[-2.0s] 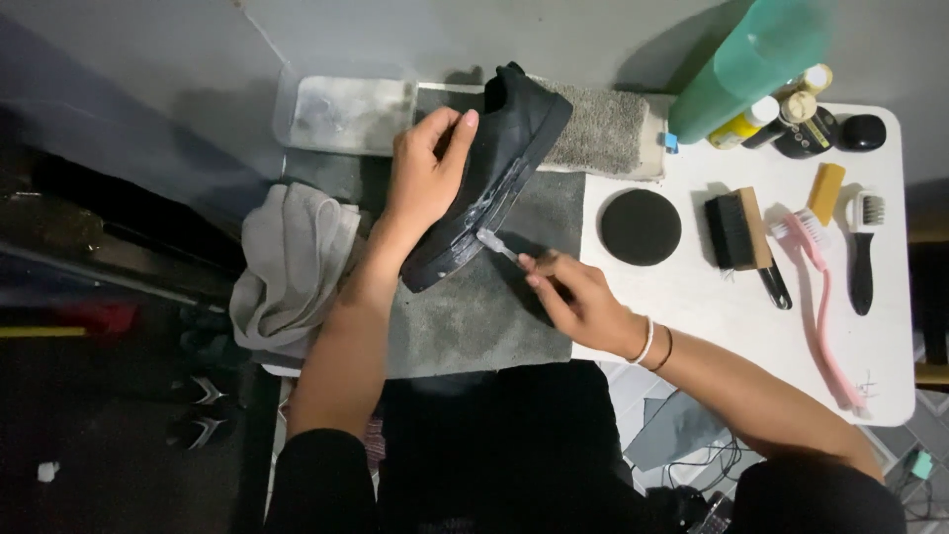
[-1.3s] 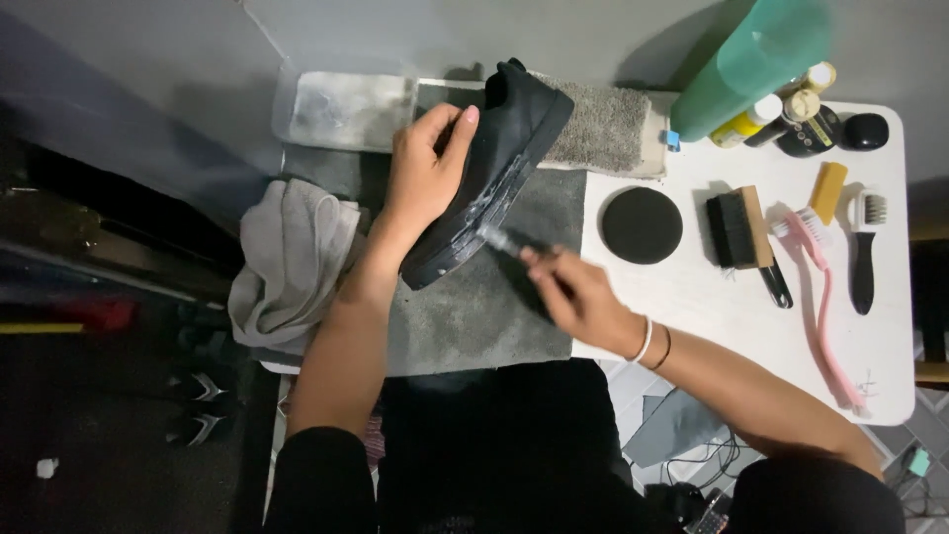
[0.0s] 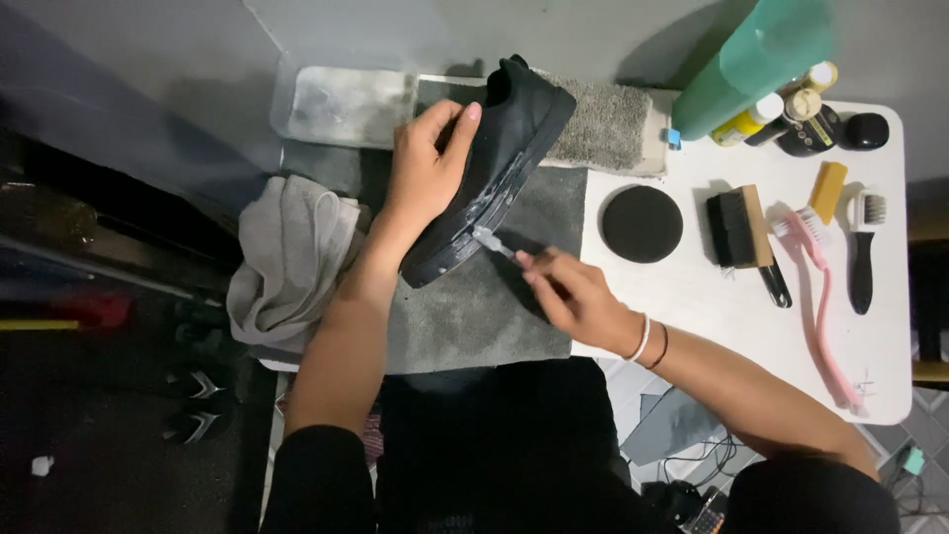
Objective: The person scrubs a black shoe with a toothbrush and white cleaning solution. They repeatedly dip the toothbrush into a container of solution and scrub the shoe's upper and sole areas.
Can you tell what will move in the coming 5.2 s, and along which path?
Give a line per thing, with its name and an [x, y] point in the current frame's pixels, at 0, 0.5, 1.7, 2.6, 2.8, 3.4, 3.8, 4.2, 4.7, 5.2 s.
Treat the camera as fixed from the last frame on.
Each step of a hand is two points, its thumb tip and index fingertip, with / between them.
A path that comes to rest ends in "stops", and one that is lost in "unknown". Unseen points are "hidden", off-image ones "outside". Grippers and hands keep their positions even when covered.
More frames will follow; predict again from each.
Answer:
clear toothbrush: [513, 255] [526, 244] [530, 232] [535, 231] [530, 234] [544, 217] [545, 216] [549, 213] [534, 234] [541, 227]
left hand: [473, 109]/[457, 145] [474, 110]/[475, 136] [471, 107]/[475, 135] [471, 109]/[473, 136] [470, 107]/[474, 134] [471, 107]/[455, 144] [469, 108]/[471, 135] stops
right hand: [537, 270]/[536, 274] [535, 265]/[534, 269] [538, 259]/[536, 262] [539, 245]/[538, 247] [541, 249]/[540, 252] [553, 242]/[554, 249] [550, 239]/[546, 241] [552, 237]/[547, 244] [548, 248]/[544, 253] [546, 245]/[542, 251]

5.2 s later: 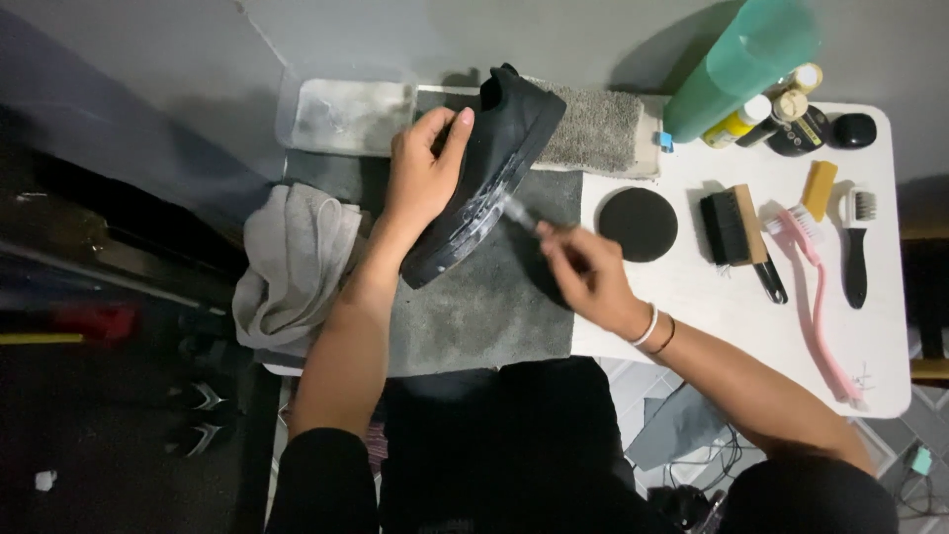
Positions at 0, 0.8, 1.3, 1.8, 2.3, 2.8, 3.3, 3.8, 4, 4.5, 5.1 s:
right hand: [541, 244]/[538, 250] [548, 239]/[546, 241] [543, 245]/[539, 250] [545, 239]/[542, 245] [546, 245]/[548, 253] [544, 247]/[550, 254] [542, 256]/[547, 261] [546, 249]/[552, 258] [546, 252]/[547, 260] [540, 265]/[542, 269] [542, 260]/[540, 263]

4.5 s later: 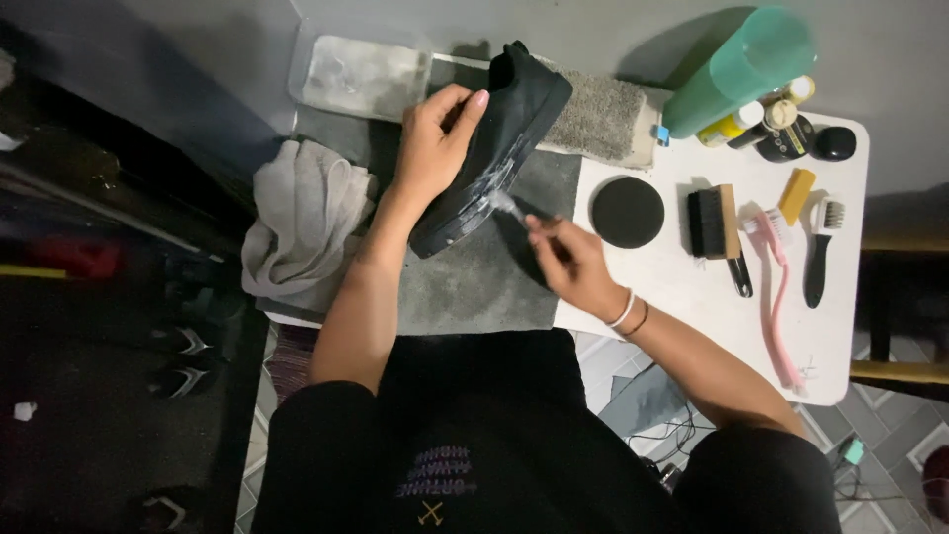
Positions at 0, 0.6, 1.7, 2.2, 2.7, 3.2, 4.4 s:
clear toothbrush: [525, 220] [524, 212] [525, 206] [529, 202] [531, 200] stops

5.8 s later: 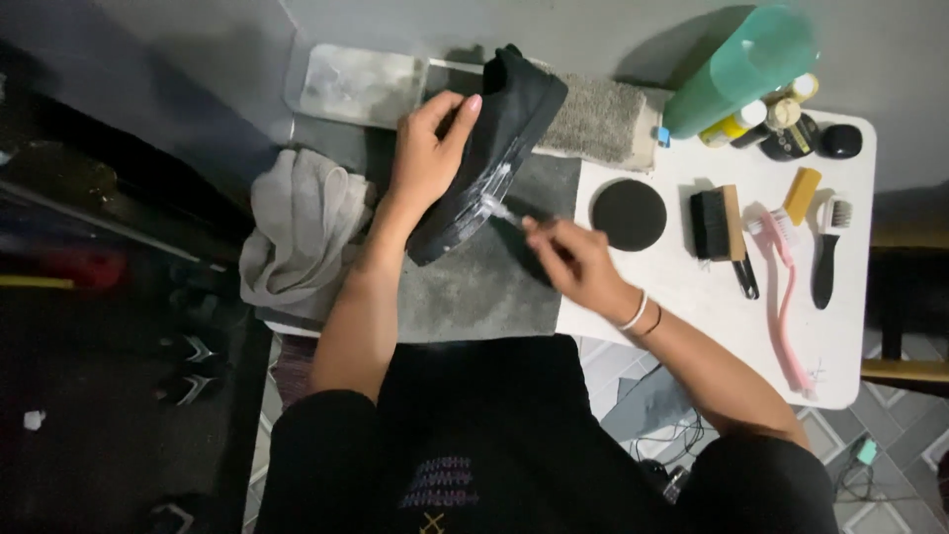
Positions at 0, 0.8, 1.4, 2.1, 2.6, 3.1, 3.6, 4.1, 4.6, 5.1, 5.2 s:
black shoe: [486, 154] [487, 154] [487, 157] [494, 161] [495, 159] [492, 164] [497, 194] stops
clear toothbrush: [522, 223] [527, 214] [539, 211] [538, 211] [533, 219] [547, 187] [444, 41] [445, 38] [455, 38] [440, 36] [438, 17]
left hand: [473, 102]/[460, 134] [476, 102]/[467, 133] [476, 102]/[465, 133] [486, 108]/[476, 135] [486, 108]/[475, 136] [483, 108]/[475, 135] [512, 129]/[505, 135] stops
right hand: [535, 236]/[537, 243] [533, 237]/[537, 241] [547, 230]/[548, 237] [548, 226]/[556, 238] [545, 238]/[547, 246] [563, 206]/[561, 215] [461, 39]/[463, 48] [497, 29]/[491, 44] [486, 27]/[502, 38] [476, 29]/[484, 42] [488, 22]/[492, 35]

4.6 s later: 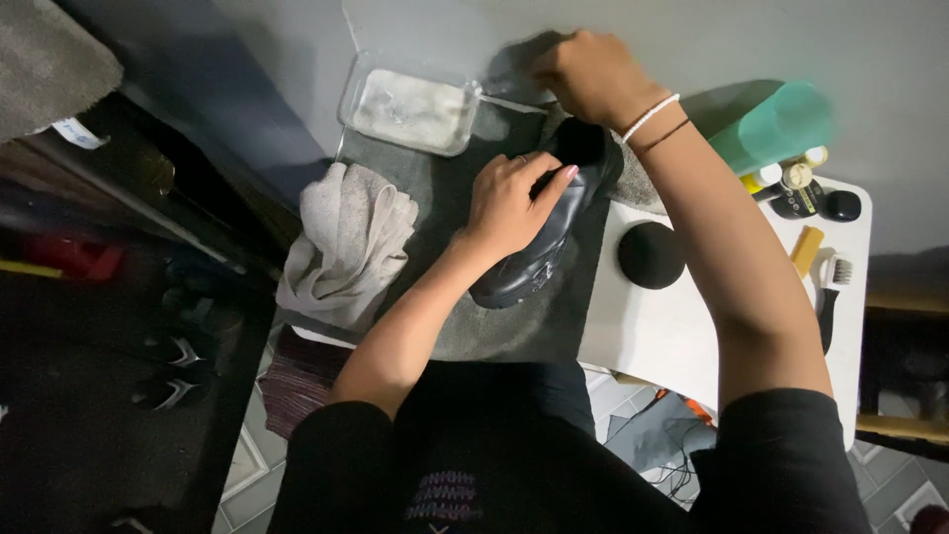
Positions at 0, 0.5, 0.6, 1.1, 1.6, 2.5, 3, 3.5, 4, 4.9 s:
black shoe: [550, 223] [546, 225] [546, 222] [537, 198] [556, 220] [479, 287] [473, 285] [493, 284] [493, 219] [492, 218]
clear toothbrush: [512, 80] [497, 76] [499, 60] [642, 119] [722, 119] [492, 103] [453, 108] [475, 89] [589, 205] [565, 234]
left hand: [571, 171]/[559, 177] [567, 169]/[556, 174] [565, 167]/[555, 173] [544, 147]/[556, 137] [611, 165]/[558, 187] [465, 222]/[473, 222] [464, 223]/[437, 253] [487, 221]/[463, 251] [514, 147]/[509, 164] [513, 161]/[507, 180]
right hand: [542, 73]/[555, 84] [530, 74]/[536, 86] [545, 69]/[546, 81] [649, 129]/[633, 110] [737, 132]/[720, 113] [501, 104]/[477, 100] [471, 110]/[453, 106] [490, 102]/[474, 89] [602, 216]/[593, 202] [572, 252]/[563, 249]

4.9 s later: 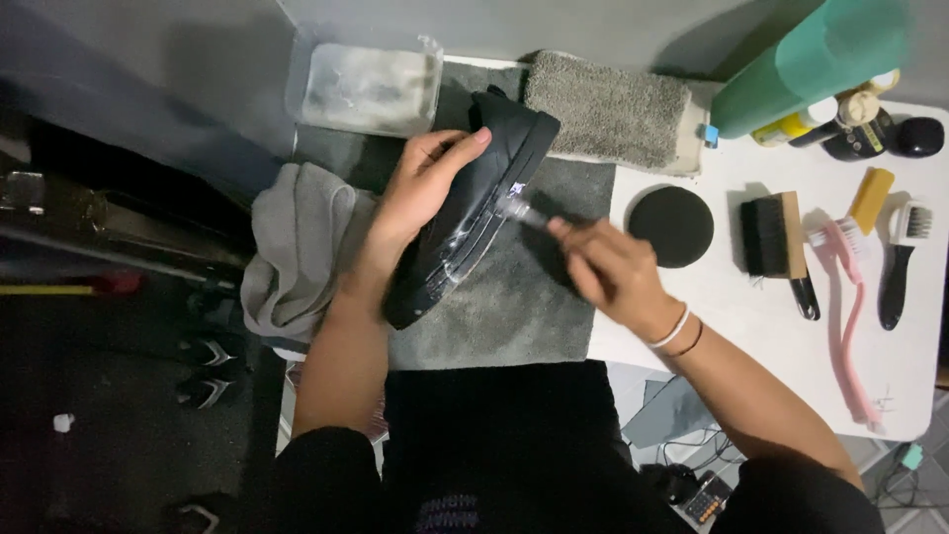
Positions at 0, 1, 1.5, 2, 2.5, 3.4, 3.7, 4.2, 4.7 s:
clear toothbrush: [550, 224] [554, 215] [556, 204] [552, 210] [554, 215] [554, 216] [533, 233] [539, 225] [543, 214]
right hand: [561, 245]/[550, 241] [561, 255]/[560, 263] [562, 246]/[558, 248] [563, 242]/[557, 247] [564, 243]/[562, 252] [562, 248]/[562, 256] [554, 255]/[552, 260] [553, 251]/[548, 253] [555, 253]/[548, 250]

